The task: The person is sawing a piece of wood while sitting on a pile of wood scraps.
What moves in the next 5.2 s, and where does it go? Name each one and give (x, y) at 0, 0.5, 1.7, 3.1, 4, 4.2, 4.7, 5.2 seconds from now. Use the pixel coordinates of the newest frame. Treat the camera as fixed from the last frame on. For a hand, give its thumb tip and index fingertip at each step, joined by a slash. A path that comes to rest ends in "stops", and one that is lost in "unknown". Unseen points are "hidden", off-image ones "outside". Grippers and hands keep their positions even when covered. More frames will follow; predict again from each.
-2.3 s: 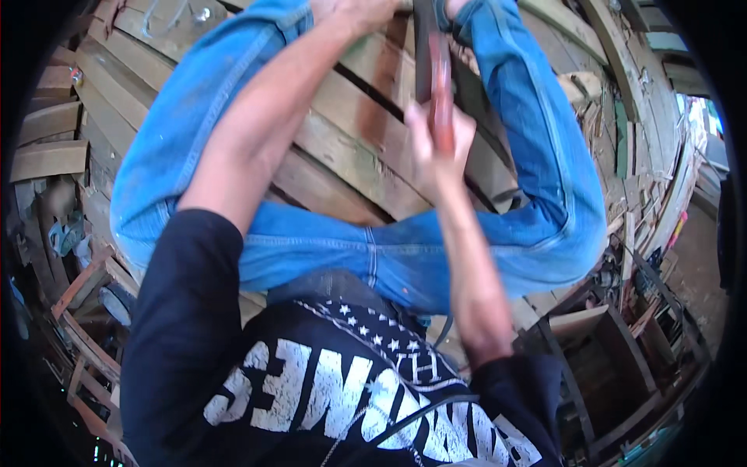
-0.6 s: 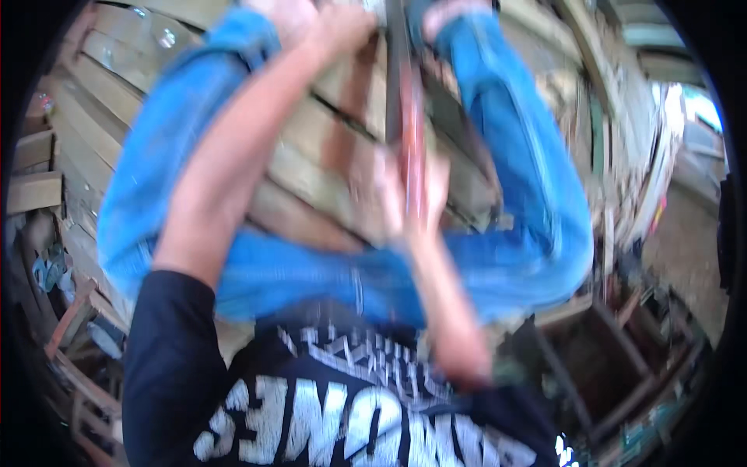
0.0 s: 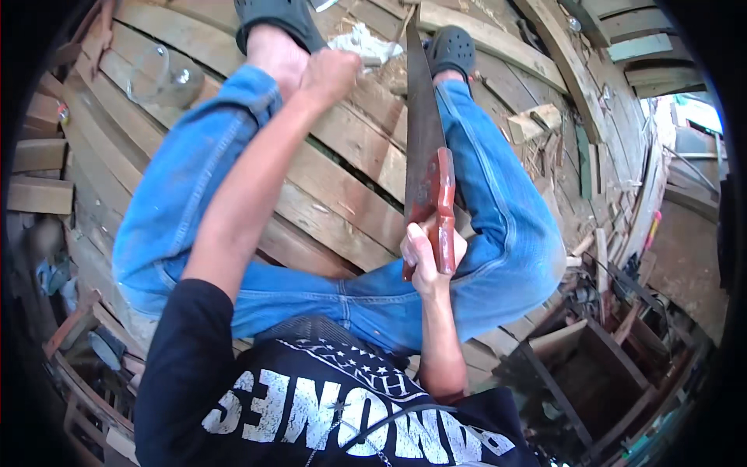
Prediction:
hand saw with red-brown handle: (425, 146) (481, 144) (676, 308) (387, 59) (389, 60) (388, 59) (394, 64) (424, 1)
wooden-handled chisel with thin metal shaft: hidden (358, 55) hidden (281, 35) (293, 42) (287, 26) (311, 15) (302, 47)
right hand: (410, 225)/(417, 239) (428, 301)/(444, 310) (550, 398)/(600, 366) (404, 147)/(394, 129) (410, 144)/(397, 122) (409, 144)/(395, 121) (401, 101)/(402, 119) (411, 86)/(413, 115)

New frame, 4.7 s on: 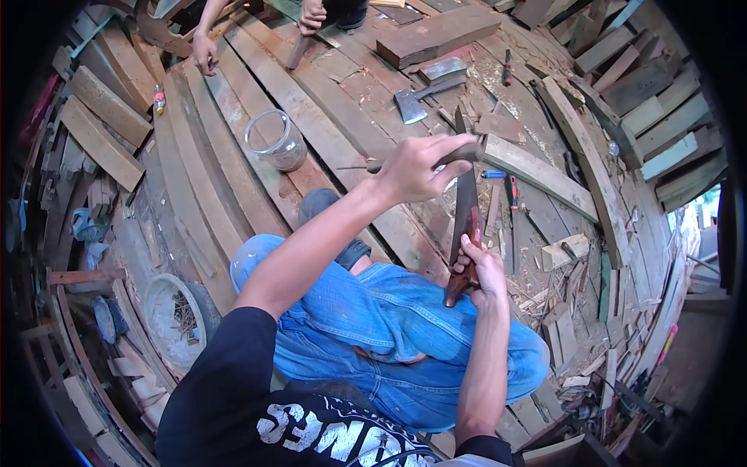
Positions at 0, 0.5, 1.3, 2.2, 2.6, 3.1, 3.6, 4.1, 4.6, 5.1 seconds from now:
hand saw with red-brown handle: (466, 204) (499, 153) (440, 149) (418, 169) (422, 174) (419, 176) (418, 172) (420, 179) (411, 168) (412, 160)
wooden-handled chisel with thin metal shaft: (420, 159) (402, 171) (359, 178) (360, 179) (362, 178) (360, 178) stops
left hand: (469, 167)/(472, 139) (445, 168)/(444, 149) (393, 178)/(393, 166) (395, 172)/(397, 163) (398, 172)/(400, 166) (397, 171)/(398, 164) (397, 172)/(400, 166) (395, 170)/(398, 160) (394, 170)/(395, 161) (393, 166)/(393, 155)
right hand: (464, 235)/(462, 249) (474, 224)/(470, 246) (453, 216)/(449, 248) (442, 222)/(441, 254) (445, 219)/(447, 251) (432, 220)/(437, 252) (433, 208)/(433, 237) (433, 217)/(429, 245) (416, 211)/(424, 242) (419, 199)/(421, 231)

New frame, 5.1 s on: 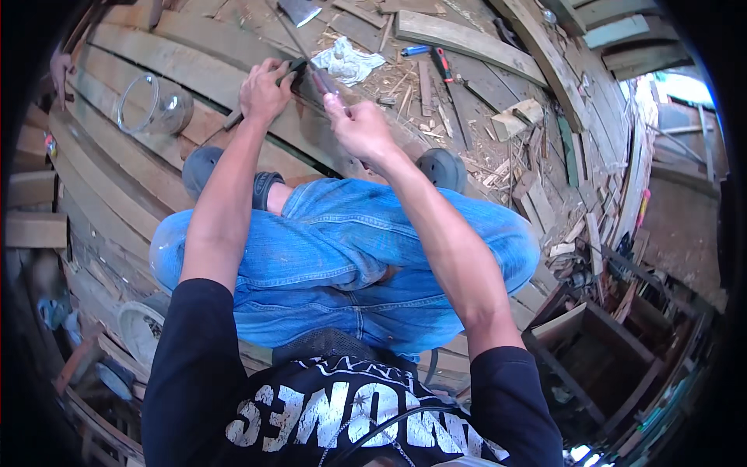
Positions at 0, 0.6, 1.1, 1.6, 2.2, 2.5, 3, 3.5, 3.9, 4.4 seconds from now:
hand saw with red-brown handle: (308, 61) (340, 73) (325, 77) stops
wooden-handled chisel with thin metal shaft: (254, 100) (252, 44) (220, 75) (277, 76) (277, 90) (275, 105) (244, 94) (239, 109) (253, 103) (254, 103)
metal file with red and black handle: (452, 91) (452, 91) (452, 91) (447, 88) (449, 84) (479, 89) (461, 120) (461, 142) (479, 156) (479, 156)
left hand: (291, 76)/(287, 65) (253, 51)/(249, 37) (222, 76)/(215, 55) (287, 80)/(282, 57) (305, 101)/(291, 68) (309, 108)/(292, 75) (269, 89)/(253, 77) (249, 92)/(242, 77) (259, 88)/(253, 72) (272, 89)/(266, 75)
right hand: (327, 99)/(342, 133) (335, 120)/(344, 134) (399, 66)/(403, 63) (440, 79)/(453, 79) (442, 72)/(458, 67) (487, 79)/(502, 77) (493, 123)/(491, 121) (482, 158)/(488, 160) (504, 175)/(511, 171) (533, 256)/(527, 256)

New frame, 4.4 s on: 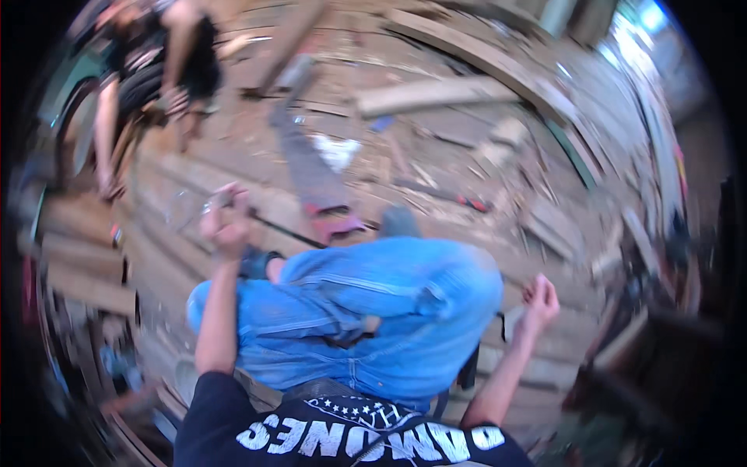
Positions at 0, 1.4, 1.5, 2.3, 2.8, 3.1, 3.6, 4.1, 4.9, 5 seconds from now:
wooden-handled chisel with thin metal shaft: (231, 204) (272, 220) (272, 221) (268, 229) (261, 229) (255, 225) (253, 173) (243, 171) (269, 174) (269, 176)
left hand: (241, 194)/(234, 186) (292, 210)/(280, 218) (289, 212)/(279, 215) (281, 205)/(270, 230) (273, 208)/(263, 230) (270, 203)/(268, 225) (266, 161)/(260, 183) (261, 154)/(255, 176) (283, 168)/(276, 172) (283, 171)/(277, 174)
right hand: (543, 276)/(537, 278) (225, 260)/(219, 286) (228, 270)/(223, 300) (257, 240)/(256, 271) (274, 92)/(274, 101) (305, 59)/(339, 54) (343, 105)/(351, 103) (361, 91)/(371, 87) (349, 54)/(359, 48) (345, 52)/(356, 44)

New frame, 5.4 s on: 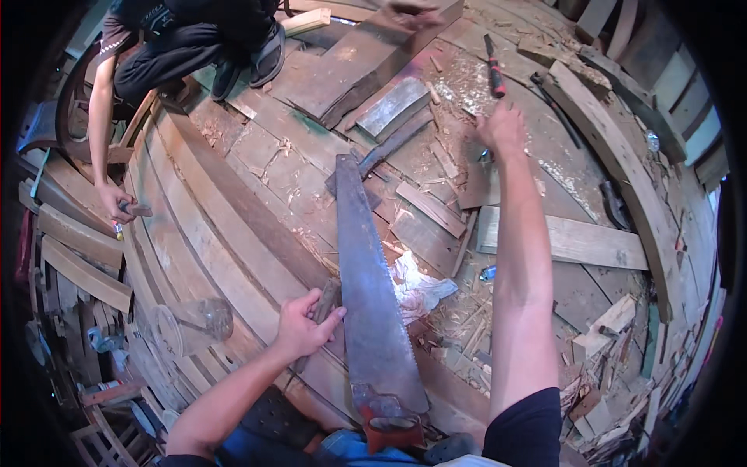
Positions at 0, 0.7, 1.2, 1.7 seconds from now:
wooden-handled chisel with thin metal shaft: (319, 315) (250, 419) (218, 420) (245, 416)
left hand: (342, 311)/(333, 311) (275, 435)/(282, 420) (221, 422)/(238, 417) (241, 410)/(258, 405)
right hand: (480, 119)/(502, 104) (523, 369)/(547, 333) (505, 389)/(499, 344) (416, 415)/(440, 370)

